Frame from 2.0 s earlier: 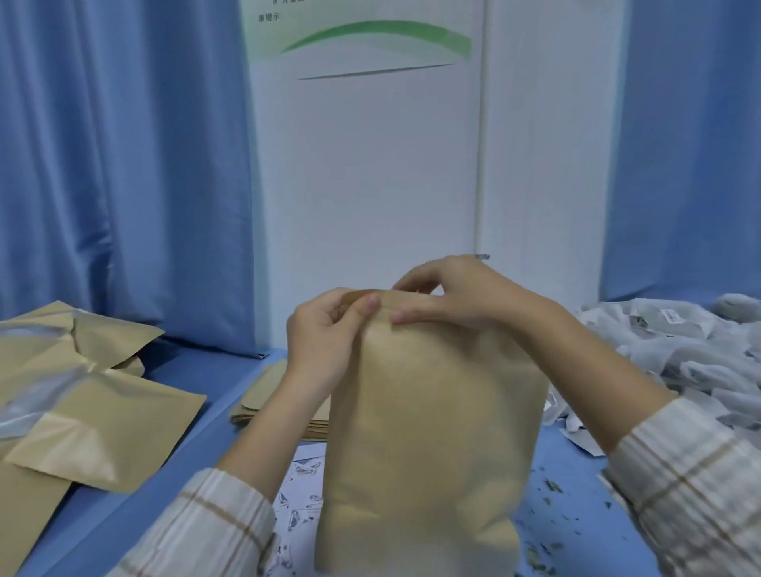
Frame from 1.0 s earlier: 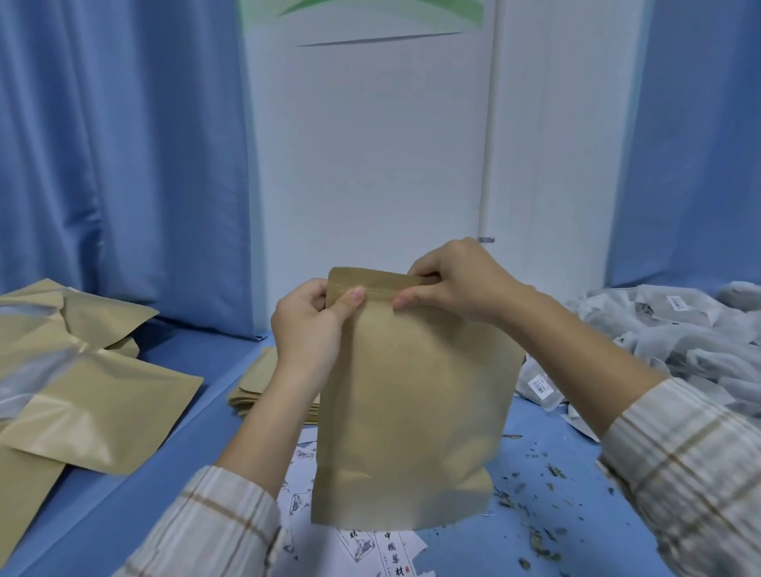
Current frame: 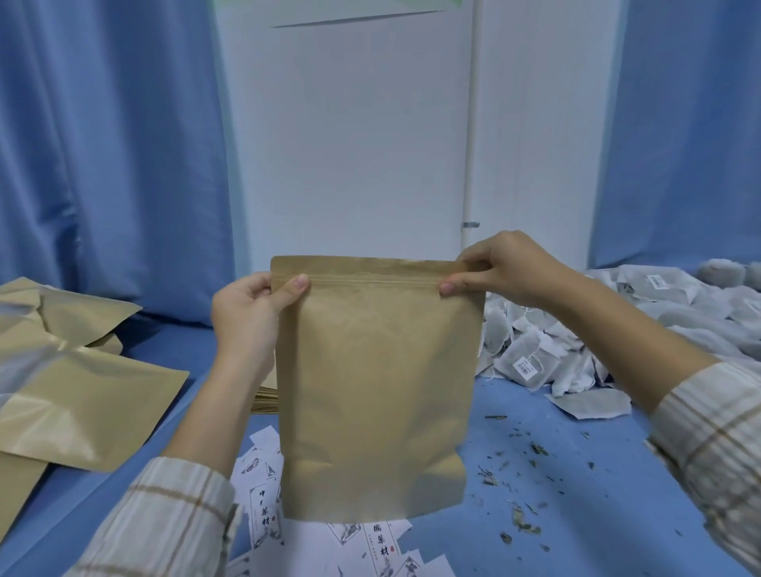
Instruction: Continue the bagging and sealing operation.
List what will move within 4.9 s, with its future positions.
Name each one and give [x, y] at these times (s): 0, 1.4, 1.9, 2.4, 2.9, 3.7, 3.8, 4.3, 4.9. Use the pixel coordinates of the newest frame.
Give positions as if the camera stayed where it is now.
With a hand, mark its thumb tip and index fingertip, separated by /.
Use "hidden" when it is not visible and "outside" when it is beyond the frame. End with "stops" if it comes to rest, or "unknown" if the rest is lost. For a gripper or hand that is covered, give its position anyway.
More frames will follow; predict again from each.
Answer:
kraft paper zip pouch: [375, 390] [338, 406] outside outside outside outside outside hidden hidden
kraft paper zip pouch: [250, 370] [250, 370] [250, 370] [271, 360] [272, 382] [277, 511] [298, 509] [329, 511] [327, 527]
left hand: [309, 277]/[306, 277] [307, 382]/[311, 362] [67, 353]/[103, 345] [224, 384]/[231, 377] [248, 374]/[254, 363] [437, 463]/[413, 447] [428, 426]/[414, 435] [393, 436]/[403, 452] [409, 461]/[417, 480]
right hand: [435, 290]/[471, 283] [409, 392]/[397, 375] [86, 297]/[79, 333] [238, 383]/[243, 359] [275, 400]/[259, 382] [399, 430]/[402, 436] [411, 443]/[419, 450] [415, 472]/[426, 485] [430, 458]/[429, 483]

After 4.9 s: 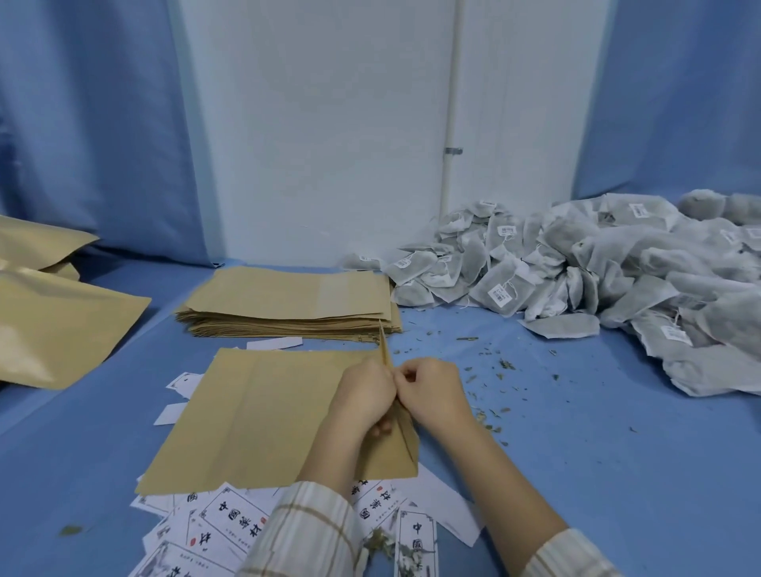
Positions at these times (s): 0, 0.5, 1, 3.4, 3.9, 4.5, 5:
kraft paper zip pouch: [279, 416] [277, 410] [258, 439] [315, 396] [413, 355] [481, 356] [459, 354]
white herbal sachet: [562, 326] [562, 326] [562, 326] [562, 326] [562, 326] [547, 327] [584, 298]
left hand: [375, 371]/[382, 389] [383, 364]/[389, 384] [373, 370]/[377, 383] [387, 328]/[396, 326] [540, 380]/[521, 310] [546, 348]/[532, 299] [529, 342]/[503, 294]
right hand: [396, 367]/[394, 391] [417, 380]/[420, 391] [390, 377]/[386, 377] unknown

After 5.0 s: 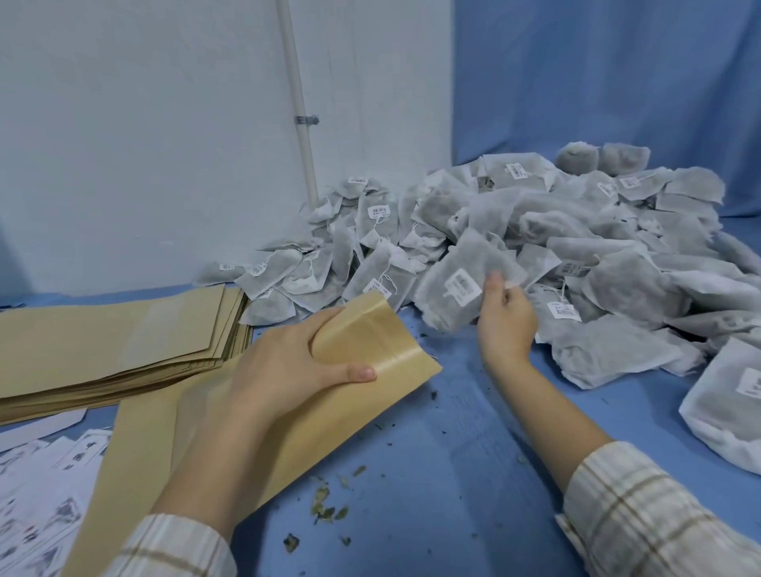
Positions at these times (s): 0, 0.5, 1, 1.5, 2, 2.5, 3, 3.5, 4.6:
kraft paper zip pouch: [256, 422] [273, 416] [324, 425] [357, 408] [400, 411] [482, 416] [482, 453] [432, 424] [455, 430]
white herbal sachet: [612, 349] [612, 349] [612, 349] [570, 295] hidden hidden hidden hidden hidden
white herbal sachet: [728, 404] [728, 404] [728, 404] [728, 404] [728, 404] [754, 393] [676, 369] [616, 350] hidden
left hand: [379, 367]/[351, 301] [401, 366]/[374, 297] [462, 388]/[429, 302] [495, 387]/[460, 296] [534, 445]/[535, 334] [643, 416]/[618, 295] [657, 454]/[623, 327] [589, 432]/[569, 321] [612, 434]/[589, 320]
right hand: [493, 274]/[476, 295] [399, 332]/[385, 330] [507, 347]/[505, 312] [616, 285]/[629, 269] [490, 400]/[477, 367] [666, 425]/[668, 384] [676, 410]/[703, 386] [672, 390]/[675, 341] [650, 365]/[645, 339]

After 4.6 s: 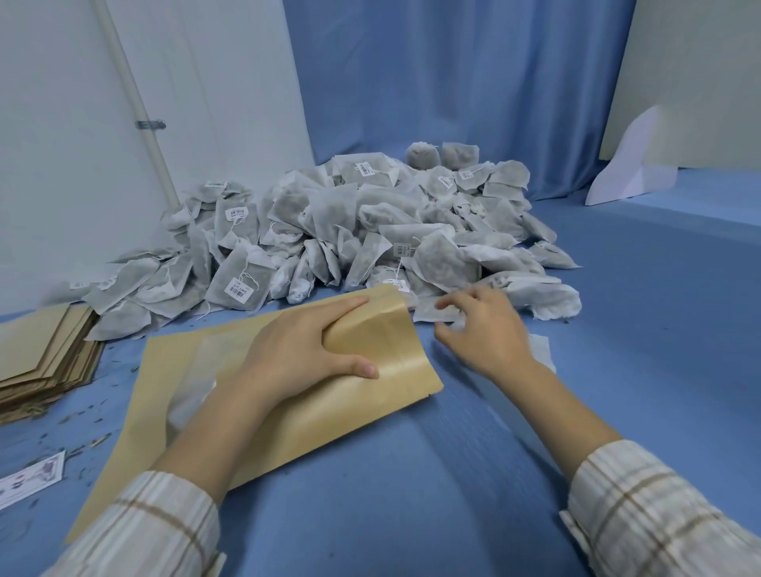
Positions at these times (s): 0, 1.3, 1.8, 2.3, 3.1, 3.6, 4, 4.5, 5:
kraft paper zip pouch: [262, 393] [227, 383] [243, 360] [224, 361] [187, 367] outside outside hidden hidden
white herbal sachet: [537, 351] [380, 307] hidden hidden hidden hidden hidden hidden hidden
white herbal sachet: [392, 281] [392, 281] [385, 281] [377, 282] hidden hidden hidden hidden hidden
left hand: [383, 371]/[374, 288] [341, 350]/[325, 273] [348, 343]/[338, 272] [331, 330]/[317, 270] [304, 371]/[308, 268] outside outside outside outside
right hand: [436, 318]/[436, 299] [385, 322]/[378, 305] [348, 285]/[332, 293] [387, 279]/[404, 271] [323, 272]/[337, 273] outside outside outside outside

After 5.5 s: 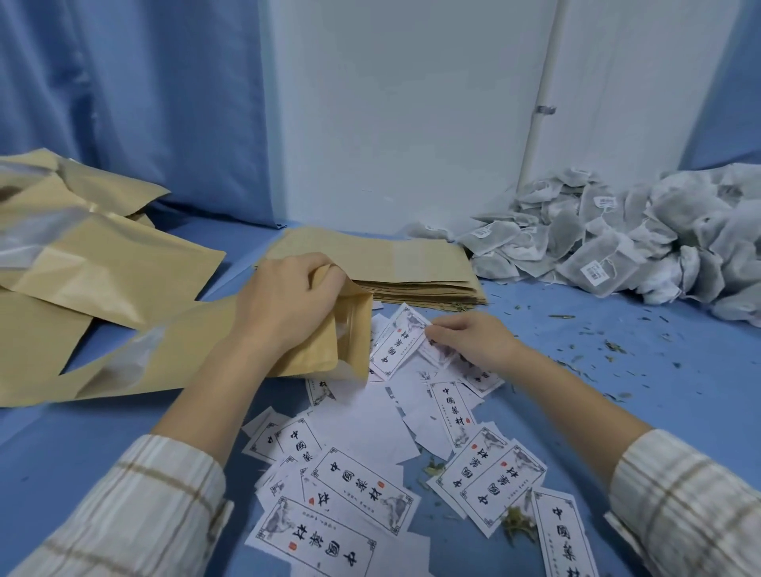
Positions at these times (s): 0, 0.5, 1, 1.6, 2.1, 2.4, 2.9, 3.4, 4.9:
kraft paper zip pouch: [202, 347] [203, 349] [252, 346] [315, 272] [415, 118] [502, 73] [557, 168] [551, 202] [567, 212]
white printed label card: [398, 340] [456, 317] hidden hidden hidden hidden hidden hidden hidden
left hand: [328, 266]/[339, 277] [328, 268]/[333, 281] [393, 278]/[399, 277] [363, 294]/[362, 187] [364, 50]/[373, 27] [387, 4]/[408, 13] [449, 11]/[445, 34] [500, 39]/[492, 59] [455, 26]/[440, 81]
right hand: [424, 328]/[429, 346] [447, 304]/[450, 313] [353, 298]/[343, 308] [333, 229]/[334, 244] outside outside [590, 3]/outside outside [492, 67]/[557, 68]

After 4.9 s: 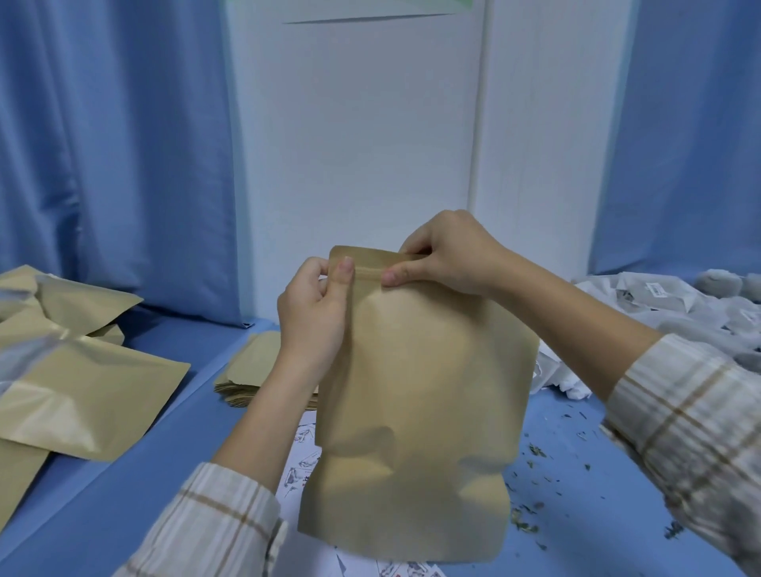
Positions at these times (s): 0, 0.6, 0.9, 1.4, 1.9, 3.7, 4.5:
kraft paper zip pouch: [416, 407] [428, 408] [406, 403] [392, 411] [388, 376] outside outside
kraft paper zip pouch: [253, 359] [253, 359] [253, 359] [253, 359] [253, 359] [253, 359] [325, 369]
left hand: [351, 253]/[342, 288] [372, 266]/[362, 279] [344, 269]/[334, 281] [324, 273]/[318, 283] [349, 258]/[331, 283] [136, 363]/[170, 363] [242, 371]/[261, 373]
right hand: [378, 279]/[422, 280] [387, 277]/[426, 274] [418, 290]/[464, 276] [459, 292]/[504, 285] [455, 293]/[469, 304] [137, 347]/[123, 362] [283, 412]/[265, 385]

